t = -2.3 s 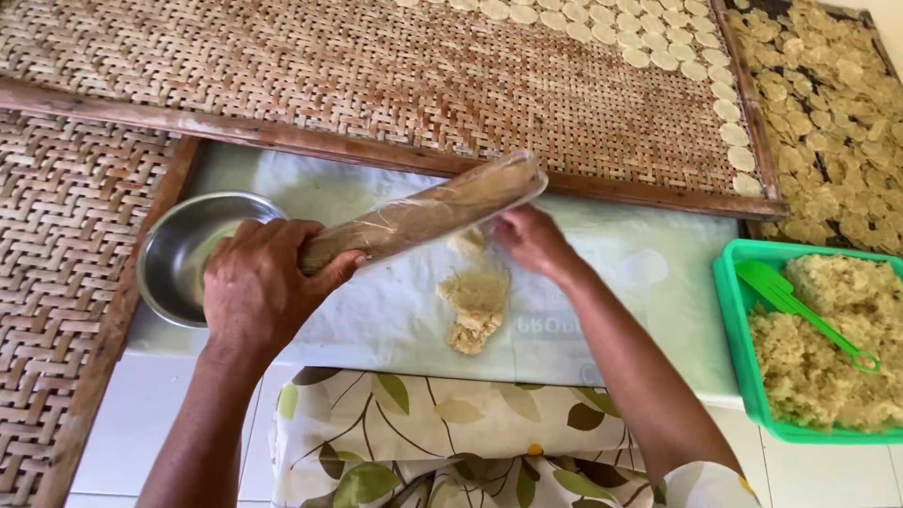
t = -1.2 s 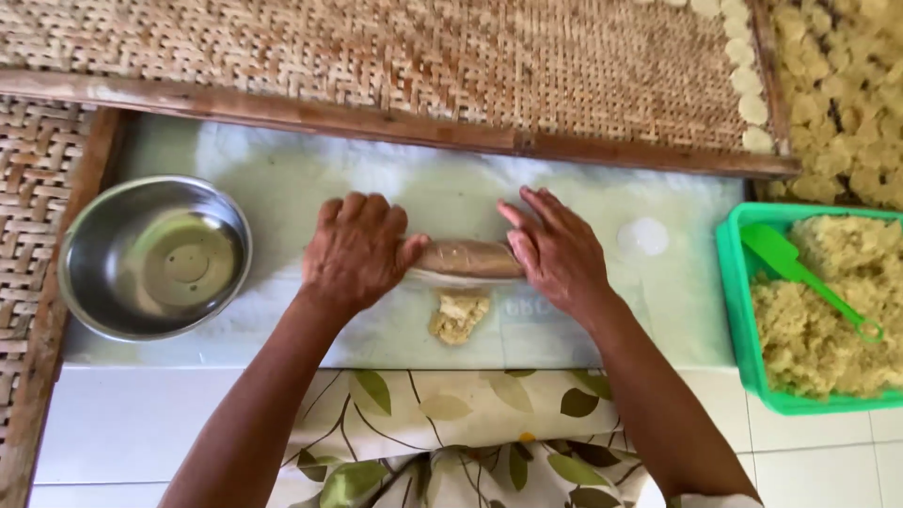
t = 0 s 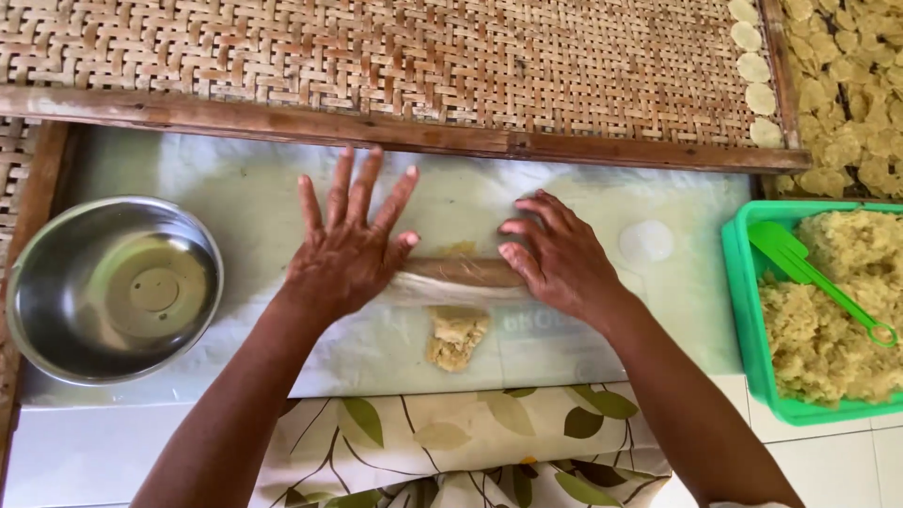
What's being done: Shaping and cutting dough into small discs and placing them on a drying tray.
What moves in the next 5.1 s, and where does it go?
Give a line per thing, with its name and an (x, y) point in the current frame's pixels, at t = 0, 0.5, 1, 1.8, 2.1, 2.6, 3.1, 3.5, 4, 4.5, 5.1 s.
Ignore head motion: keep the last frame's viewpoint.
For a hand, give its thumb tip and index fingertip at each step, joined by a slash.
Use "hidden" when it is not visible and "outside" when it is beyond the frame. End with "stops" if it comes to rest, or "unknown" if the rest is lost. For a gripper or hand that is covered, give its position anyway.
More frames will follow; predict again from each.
plastic-wrapped wooden rolling pin: (449, 278) (453, 267) (457, 303) (450, 250) (452, 259) (455, 288) (459, 308) (458, 312) (454, 246) (450, 258) (455, 313)
left hand: (419, 237)/(411, 170) (409, 212)/(404, 143) (417, 278)/(412, 217) (403, 195)/(404, 121) (409, 228)/(403, 161) (416, 277)/(392, 218) (434, 306)/(414, 260) (417, 287)/(416, 231) (389, 176)/(404, 100) (388, 199)/(406, 124) (415, 299)/(403, 237)
right hand: (506, 249)/(509, 233) (510, 219)/(501, 196) (513, 279)/(515, 235) (508, 196)/(502, 150) (512, 224)/(501, 180) (511, 280)/(528, 228) (522, 348)/(522, 289) (520, 299)/(512, 259) (515, 191)/(517, 190) (512, 204)/(502, 190) (517, 300)/(516, 252)

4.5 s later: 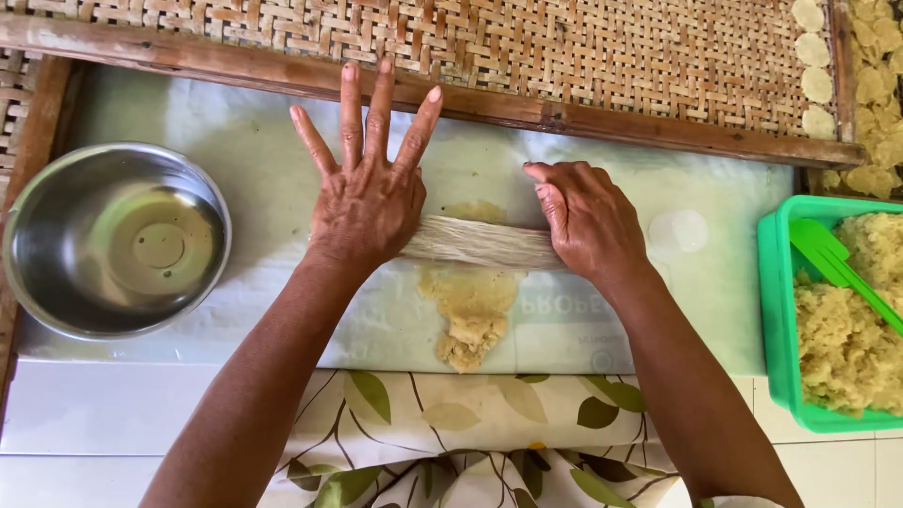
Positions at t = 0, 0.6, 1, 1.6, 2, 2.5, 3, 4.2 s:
plastic-wrapped wooden rolling pin: (470, 241) (471, 300) (475, 244) (465, 204) (463, 246) (466, 278) (466, 321) (457, 225)
left hand: (408, 171)/(435, 90) (429, 281)/(422, 215) (438, 178)/(434, 101) (439, 127)/(440, 37) (434, 195)/(435, 120) (441, 291)/(432, 227) (423, 304)/(408, 276) (385, 155)/(404, 87)
right hand: (542, 188)/(532, 171) (537, 291)/(542, 241) (538, 198)/(546, 139) (523, 140)/(529, 82) (518, 206)/(518, 150) (519, 314)/(515, 248) (508, 350)/(532, 298) (534, 153)/(544, 153)

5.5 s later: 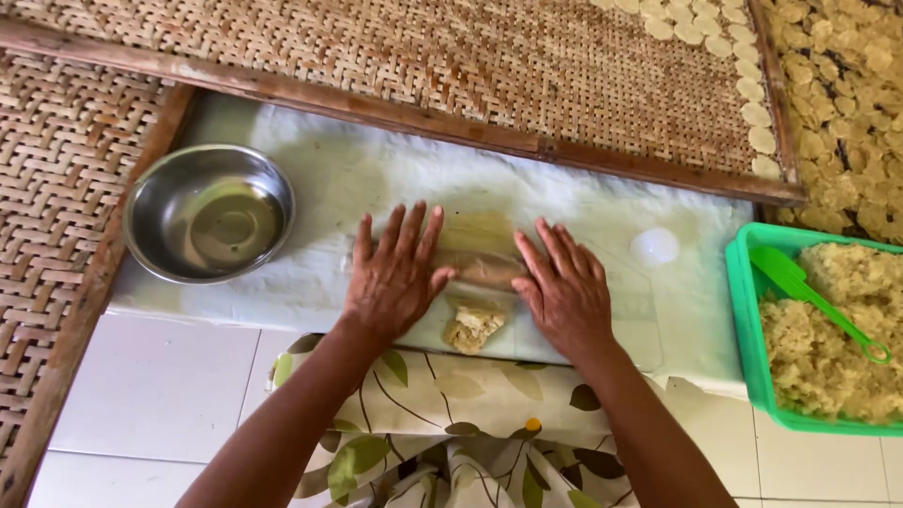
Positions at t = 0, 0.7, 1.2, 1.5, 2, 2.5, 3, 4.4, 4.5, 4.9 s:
plastic-wrapped wooden rolling pin: (473, 270) (468, 206) (469, 238) (465, 248) (471, 234) (472, 226) (467, 258) (472, 184) (470, 189) (467, 221)
left hand: (451, 271)/(438, 207) (460, 162)/(451, 103) (455, 213)/(431, 166) (450, 244)/(427, 191) (456, 217)/(443, 159) (467, 202)/(451, 143) (449, 262)/(434, 206) (466, 134)/(459, 72) (466, 147)/(460, 82) (462, 202)/(438, 151)
right hand: (515, 280)/(519, 232) (519, 175)/(515, 131) (529, 216)/(519, 176) (526, 244)/(524, 202) (525, 219)/(526, 175) (525, 217)/(520, 173) (528, 279)/(531, 232) (519, 137)/(519, 97) (518, 147)/(519, 105) (514, 204)/(516, 161)

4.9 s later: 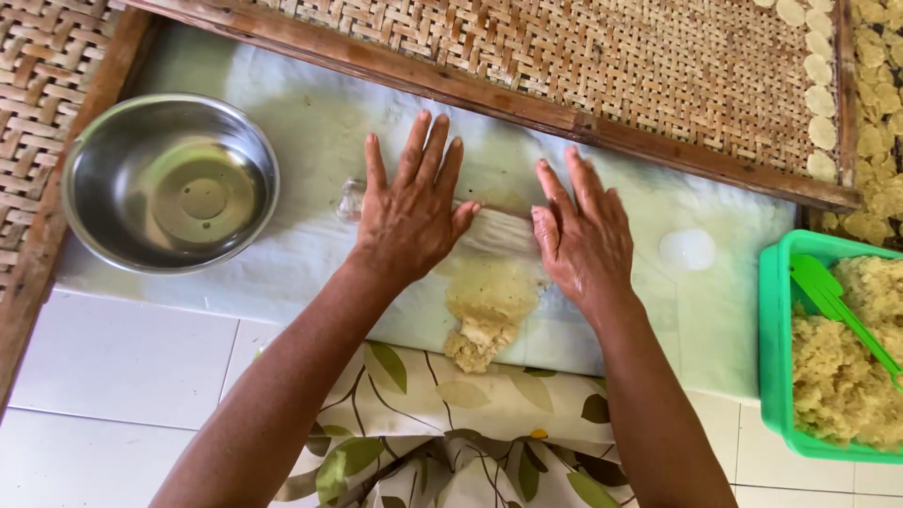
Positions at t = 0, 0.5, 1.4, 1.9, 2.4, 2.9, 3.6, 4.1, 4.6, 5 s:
plastic-wrapped wooden rolling pin: (480, 227) (482, 267) (490, 126) (490, 135) (489, 136) (488, 138) (487, 139) (489, 142) (489, 288) (488, 272)
small piece of yellow dough: (490, 292) (490, 292) (490, 292) (490, 292) (490, 292) (483, 271) (474, 290) (477, 292) (477, 316) (477, 316)
left hand: (476, 206)/(454, 142) (426, 274)/(445, 218) (439, 172)/(420, 91) (444, 181)/(426, 98) (443, 183)/(426, 99) (443, 185)/(424, 99) (444, 186)/(424, 100) (446, 191)/(424, 102) (435, 311)/(454, 242) (470, 258)/(473, 187)
right hand: (535, 214)/(544, 163) (521, 306)/(547, 246) (541, 213)/(533, 184) (525, 223)/(516, 198) (534, 212)/(528, 185) (509, 220)/(519, 208) (503, 289)/(485, 264) (520, 288)/(500, 270) (538, 337)/(544, 265) (534, 290)/(550, 233)

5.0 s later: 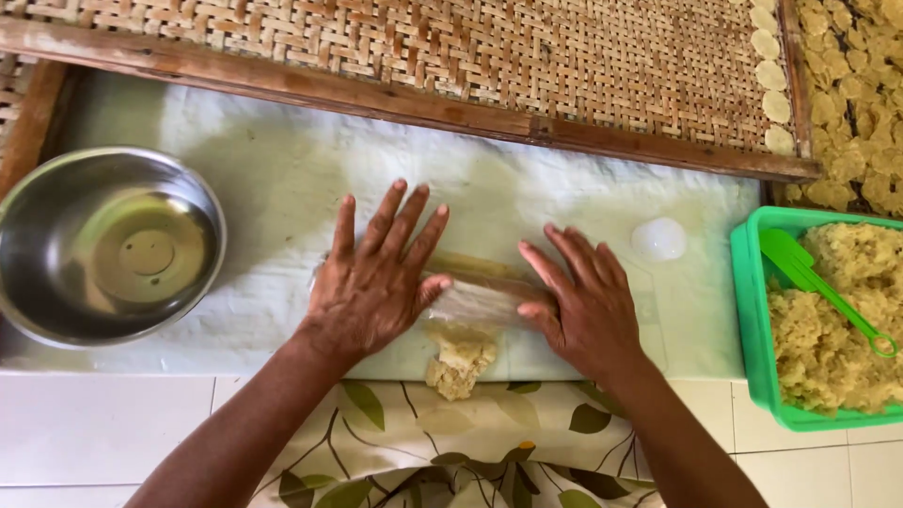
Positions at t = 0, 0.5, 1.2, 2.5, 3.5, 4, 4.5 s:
plastic-wrapped wooden rolling pin: (468, 295) (472, 252) (472, 288) (470, 332) (469, 252) (470, 268) (471, 291)
left hand: (448, 283)/(442, 208) (451, 182)/(453, 105) (436, 259)/(430, 201) (434, 344)/(413, 266) (424, 196)/(427, 125) (422, 231)/(415, 174) (420, 277)/(409, 218)
right hand: (518, 307)/(527, 246) (541, 202)/(535, 172) (541, 267)/(528, 222) (526, 341)/(535, 293) (534, 196)/(527, 144) (537, 222)/(524, 178) (542, 261)/(530, 219)

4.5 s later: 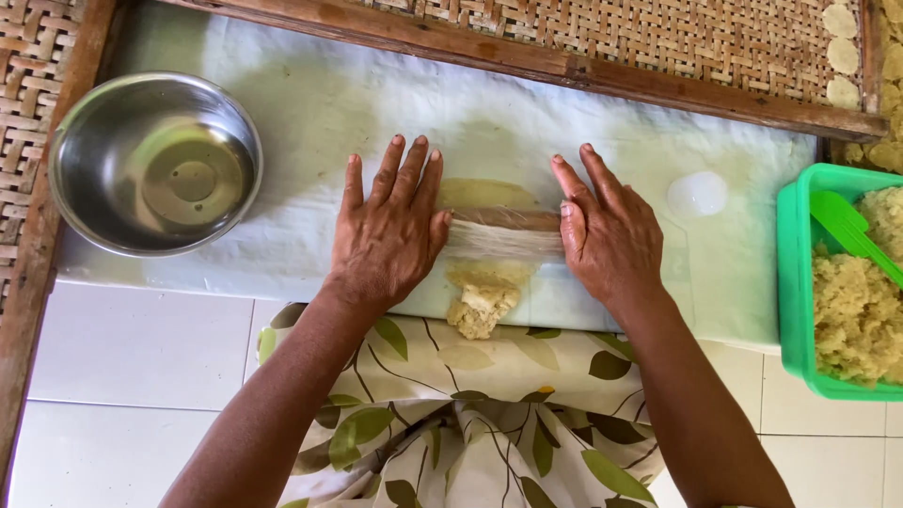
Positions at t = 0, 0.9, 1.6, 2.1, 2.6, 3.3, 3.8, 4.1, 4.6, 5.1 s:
plastic-wrapped wooden rolling pin: (491, 233) (495, 183) (490, 225) (486, 248) (483, 241) (481, 194) (485, 239) (488, 185) (491, 207) (482, 259)
left hand: (441, 215)/(433, 154) (466, 124)/(467, 46) (450, 216)/(430, 148) (430, 266)/(435, 190) (447, 250)/(430, 171) (441, 146)/(445, 75) (443, 231)/(435, 160) (451, 118)/(451, 44) (459, 176)/(450, 104) (446, 287)/(436, 212)
right hand: (568, 206)/(559, 161) (569, 141)/(566, 87) (552, 224)/(561, 166) (541, 285)/(543, 226) (553, 233)/(543, 197) (556, 140)/(546, 115) (563, 221)/(561, 173) (564, 130)/(561, 83) (558, 181)/(555, 140) (544, 289)/(577, 229)

